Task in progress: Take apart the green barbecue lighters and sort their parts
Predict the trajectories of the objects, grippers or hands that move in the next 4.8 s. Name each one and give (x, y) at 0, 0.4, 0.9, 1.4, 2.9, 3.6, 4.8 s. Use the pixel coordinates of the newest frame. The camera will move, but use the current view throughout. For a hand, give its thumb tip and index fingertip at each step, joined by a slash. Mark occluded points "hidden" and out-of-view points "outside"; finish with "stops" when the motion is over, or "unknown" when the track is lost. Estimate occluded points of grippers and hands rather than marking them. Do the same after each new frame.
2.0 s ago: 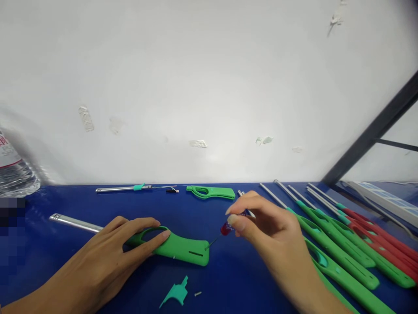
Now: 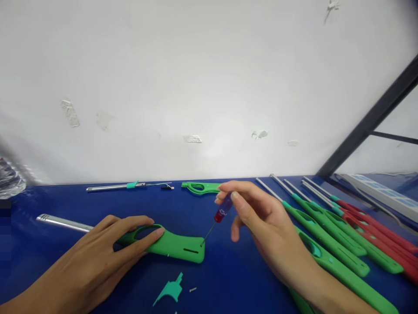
small red-handled screwdriver: (219, 215) (220, 215) (221, 215) (222, 217) (221, 218) (227, 231) hidden
right hand: (224, 189)/(214, 193) (230, 185)/(214, 192) (234, 186)/(218, 199) (227, 188)/(216, 199) (210, 207)/(213, 197) (207, 224)/(204, 241) (209, 238)/(204, 247)

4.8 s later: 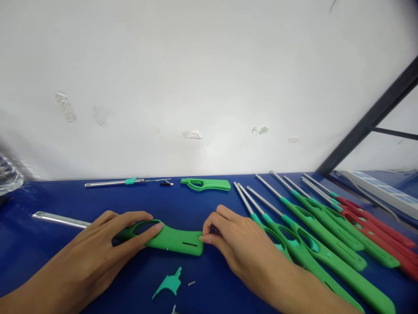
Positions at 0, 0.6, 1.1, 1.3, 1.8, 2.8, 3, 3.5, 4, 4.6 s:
green barbecue lighter body: (164, 237) (163, 237) (164, 239) (165, 240) (166, 240) (167, 241) (168, 238) (168, 240) (167, 240) (182, 227)
small red-handled screwdriver: hidden hidden hidden hidden hidden hidden hidden hidden (225, 228) (233, 224)
small silver screw: hidden hidden hidden hidden hidden (212, 219) (198, 262) (191, 309) (187, 313) (187, 313)
metal lighter nozzle with igniter wires: (72, 222) (71, 222) (74, 224) (75, 224) (75, 226) (74, 230) (73, 231) (71, 234) (67, 233) (58, 241)
right hand: (208, 234)/(203, 242) (207, 236)/(198, 240) (209, 235)/(200, 241) (210, 235)/(202, 241) (205, 233)/(200, 242) (211, 215)/(210, 221) (194, 253)/(193, 259) (181, 305)/(186, 303) (202, 229)/(198, 234) (200, 235)/(209, 234)

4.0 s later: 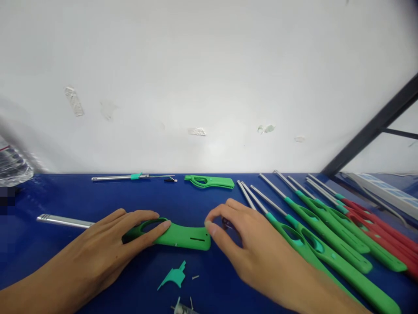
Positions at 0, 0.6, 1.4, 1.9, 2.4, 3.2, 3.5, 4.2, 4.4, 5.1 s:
green barbecue lighter body: (171, 234) (186, 221) (185, 217) (186, 227) (185, 233) (191, 229) (191, 235) (196, 236) (193, 241) (192, 239)
small red-handled screwdriver: (229, 224) (237, 220) (242, 220) (254, 229) (245, 240) hidden hidden hidden hidden hidden
metal lighter nozzle with igniter wires: (76, 223) (67, 230) (52, 243) hidden hidden hidden hidden hidden hidden hidden
left hand: (128, 239)/(166, 229) (126, 238)/(155, 216) (136, 229)/(158, 223) (150, 249)/(136, 256) unknown
right hand: (206, 225)/(202, 229) (204, 230)/(213, 229) (210, 220)/(207, 215) (203, 221)/(205, 224) (230, 225)/(212, 227) (222, 227)/(205, 217) (200, 242)/(197, 222) (198, 245)/(199, 225) (195, 251)/(199, 232) (195, 249)/(197, 232)

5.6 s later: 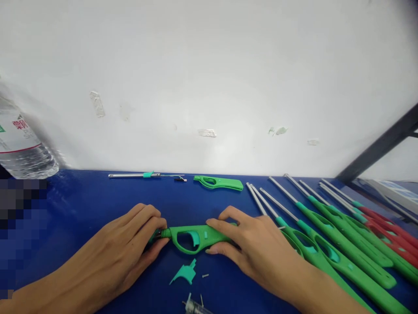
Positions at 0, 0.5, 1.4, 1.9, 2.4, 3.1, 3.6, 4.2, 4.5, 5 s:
green lighter casing cover: hidden (205, 227) (220, 213) stops
clear plastic fuel tank: hidden hidden (217, 232) (215, 235) (215, 234) (216, 235) (215, 234) (215, 230) (220, 227) (224, 221)
metal lighter nozzle with igniter wires: hidden (156, 235) (92, 237) (90, 239) (82, 245) hidden hidden hidden hidden (80, 252)
left hand: (164, 232)/(166, 234) (169, 237)/(174, 227) (157, 232)/(175, 234) (165, 236)/(174, 231) (166, 234)/(174, 232) (160, 237)/(173, 234) (162, 239)/(172, 235) (169, 236)/(175, 236) (170, 234)/(174, 237) (167, 232)/(174, 240)
right hand: (204, 246)/(204, 227) (211, 232)/(208, 220) (224, 226)/(215, 227) (219, 235)/(215, 237) (218, 235)/(215, 237) (219, 237)/(214, 236) (218, 236)/(214, 236) (220, 231)/(221, 236) (228, 225)/(225, 230) (237, 217)/(228, 224)

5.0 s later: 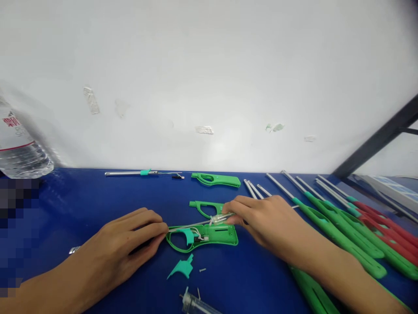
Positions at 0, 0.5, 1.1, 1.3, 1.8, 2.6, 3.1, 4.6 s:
clear plastic fuel tank: (221, 218) (235, 207) (206, 238) (190, 262) (187, 270) (228, 285) stops
metal lighter nozzle with igniter wires: (76, 250) (109, 241) (137, 234) (131, 235) (131, 235) (153, 229) (158, 229) (144, 222)
teal plastic trigger: (188, 235) (187, 232) (188, 231) (189, 252) stops
left hand: (164, 229)/(172, 237) (162, 227)/(169, 237) (158, 236)/(171, 231) (158, 260)/(167, 251) (127, 266)/(169, 272) (155, 229)/(169, 219) (162, 230)/(167, 230) (152, 220)/(159, 221)
right hand: (234, 213)/(226, 220) (249, 201)/(236, 206) (208, 243)/(208, 240) (196, 263)/(201, 265) (198, 268)/(203, 275) (216, 236)/(209, 224) (218, 238)/(214, 231) (220, 238)/(214, 229)

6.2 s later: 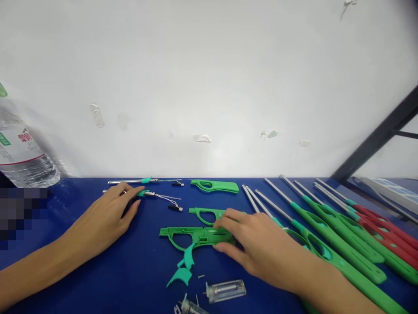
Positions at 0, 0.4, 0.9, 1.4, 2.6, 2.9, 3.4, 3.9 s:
green lighter casing cover: (217, 215) (217, 215) (218, 215) (218, 215) (203, 237) (207, 227) (204, 231) (202, 233)
right hand: (219, 243)/(216, 234) (220, 237)/(216, 236) (233, 217)/(219, 213) (246, 219)/(218, 208) (210, 245)/(203, 232) (212, 234)/(207, 221) (211, 237)/(207, 224) (206, 238)/(205, 225)

